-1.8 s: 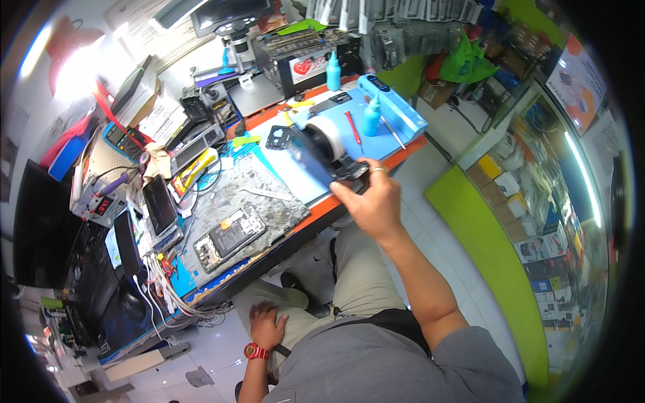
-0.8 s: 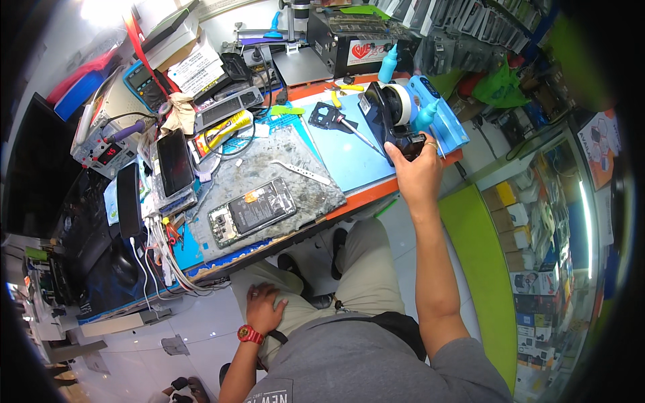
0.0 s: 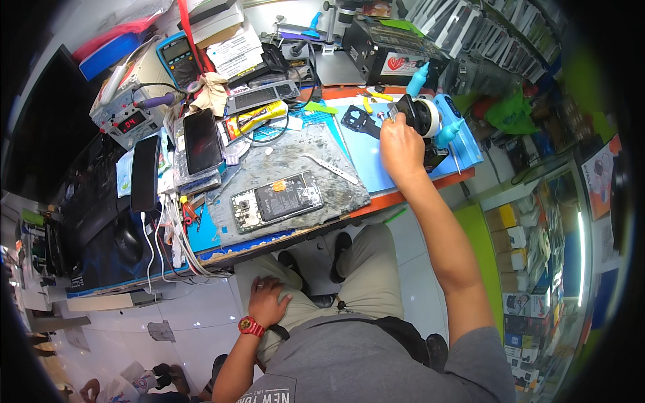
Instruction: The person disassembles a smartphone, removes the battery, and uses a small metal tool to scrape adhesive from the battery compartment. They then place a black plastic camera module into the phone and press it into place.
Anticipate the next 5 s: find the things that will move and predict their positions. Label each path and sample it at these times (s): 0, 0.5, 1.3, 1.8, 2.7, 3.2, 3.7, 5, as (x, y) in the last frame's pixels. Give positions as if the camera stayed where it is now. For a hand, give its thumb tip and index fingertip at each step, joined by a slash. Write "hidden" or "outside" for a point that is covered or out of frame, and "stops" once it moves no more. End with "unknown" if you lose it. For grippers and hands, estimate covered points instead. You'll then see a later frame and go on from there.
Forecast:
black plastic camera module cover: (359, 121) (348, 119) (313, 243) (314, 292) (298, 299) (296, 301) (297, 302) (305, 301)
left hand: (290, 297)/(283, 286) (291, 297)/(284, 286) (298, 287)/(293, 272) (294, 291)/(301, 287) (308, 301)/(304, 289) (308, 304)/(305, 290) (308, 304)/(301, 290) (293, 301)/(298, 291)
right hand: (388, 133)/(391, 128) (351, 132)/(359, 110) (319, 262)/(319, 204) (331, 274)/(325, 259) (311, 298)/(312, 290) (309, 292)/(310, 291) (307, 296)/(307, 290) (364, 259)/(356, 265)

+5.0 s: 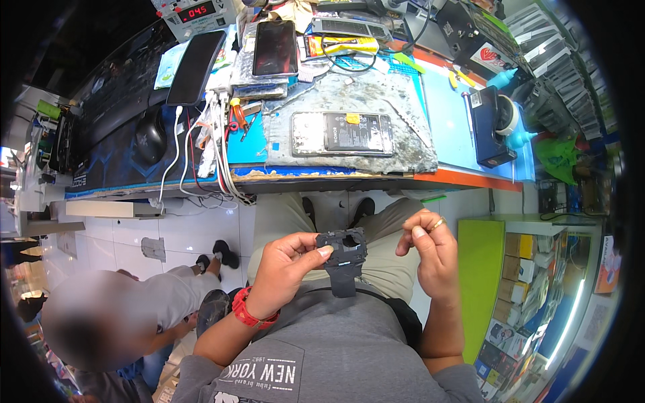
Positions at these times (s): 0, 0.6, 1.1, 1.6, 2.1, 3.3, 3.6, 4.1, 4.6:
left hand: (324, 250)/(331, 241) (319, 243)/(330, 242) (322, 248)/(329, 247) (330, 258)/(332, 256) (332, 261)/(331, 259) (332, 260)/(330, 257) (334, 263)/(332, 260) (337, 267)/(337, 259) (338, 266)/(340, 261)
right hand: (415, 227)/(405, 230) (394, 237)/(389, 235) (373, 255)/(369, 252) (370, 245)/(371, 245) (367, 248)/(372, 249) (365, 249)/(365, 248) (366, 256)/(368, 251) stops

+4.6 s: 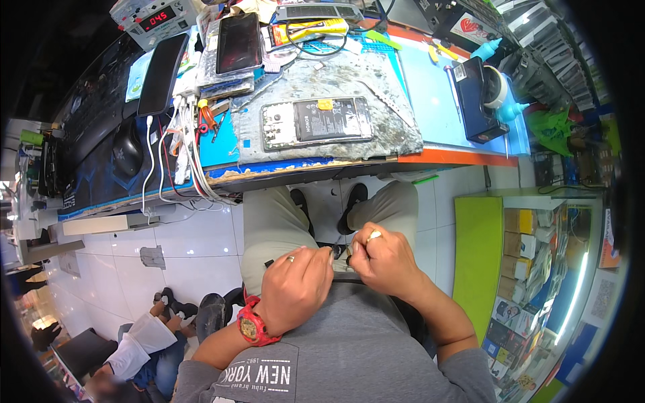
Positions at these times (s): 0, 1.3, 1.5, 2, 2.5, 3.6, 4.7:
black plastic camera module cover: (338, 251) (337, 255) (336, 254) (338, 249) (336, 247) (327, 240) (307, 131)
left hand: (326, 260)/(327, 255) (323, 260)/(321, 255) (323, 261)/(320, 255) (325, 265)/(325, 256) (326, 266)/(327, 257) (304, 238)/(313, 240) (254, 171)/(253, 159)
right hand: (354, 247)/(356, 245) (355, 241)/(354, 241) (353, 242)/(353, 241) (351, 238)/(350, 238) (347, 236)/(350, 239) (371, 239)/(373, 223) (322, 163)/(301, 93)

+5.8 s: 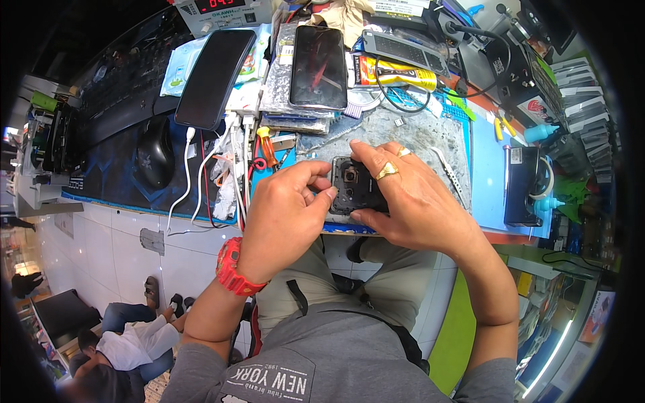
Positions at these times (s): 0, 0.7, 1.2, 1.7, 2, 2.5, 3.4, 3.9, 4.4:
right hand: (365, 213)/(357, 143) (366, 212)/(353, 142) (368, 212)/(352, 141) (366, 212)/(352, 135) (364, 210)/(355, 134) (360, 205)/(358, 132) (367, 208)/(360, 137) (359, 206)/(359, 136) (382, 221)/(373, 198)

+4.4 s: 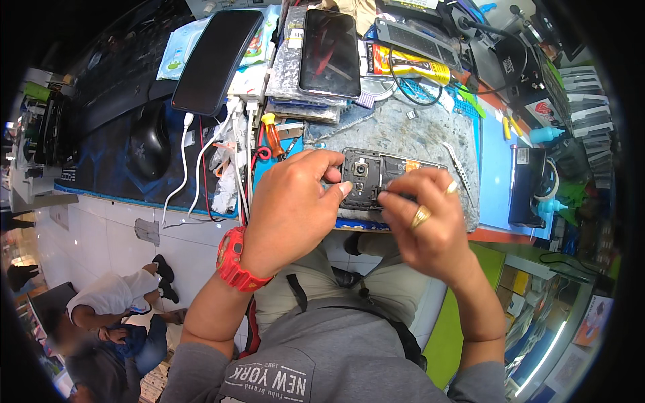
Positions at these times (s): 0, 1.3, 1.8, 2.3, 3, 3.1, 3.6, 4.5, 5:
left hand: (342, 188)/(337, 160) (341, 185)/(335, 164) (339, 184)/(334, 159) (342, 186)/(335, 166) (344, 197)/(336, 163) (343, 197)/(336, 162) (344, 198)/(344, 156) (346, 207)/(348, 159) (342, 210)/(348, 158)
right hand: (390, 216)/(383, 192) (380, 225)/(367, 208) (381, 221)/(371, 206) (376, 227)/(372, 208) (373, 230)/(367, 211) (371, 232)/(367, 214) (391, 191)/(384, 164) (383, 185)/(371, 157) (381, 183)/(367, 158)

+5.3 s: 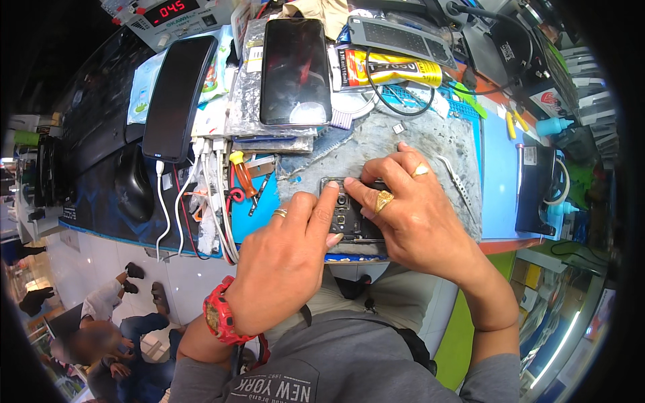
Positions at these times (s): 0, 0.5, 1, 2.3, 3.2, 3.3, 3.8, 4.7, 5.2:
black plastic camera module cover: (347, 211) (346, 208) (342, 203) (334, 191) (347, 209) stops
left hand: (328, 240)/(332, 187) (324, 230)/(320, 191) (318, 224)/(315, 188) (321, 219)/(324, 189) (326, 227)/(318, 192) (325, 226)/(317, 192) (322, 225)/(317, 186) (317, 231)/(308, 207) (324, 235)/(315, 209)
right hand: (371, 209)/(353, 183) (394, 210)/(369, 184) (366, 236)/(336, 215) (360, 232)/(336, 216) (382, 240)/(362, 219) (383, 240)/(361, 219) (376, 249)/(362, 232) (444, 135)/(445, 133) (444, 133)/(446, 129)

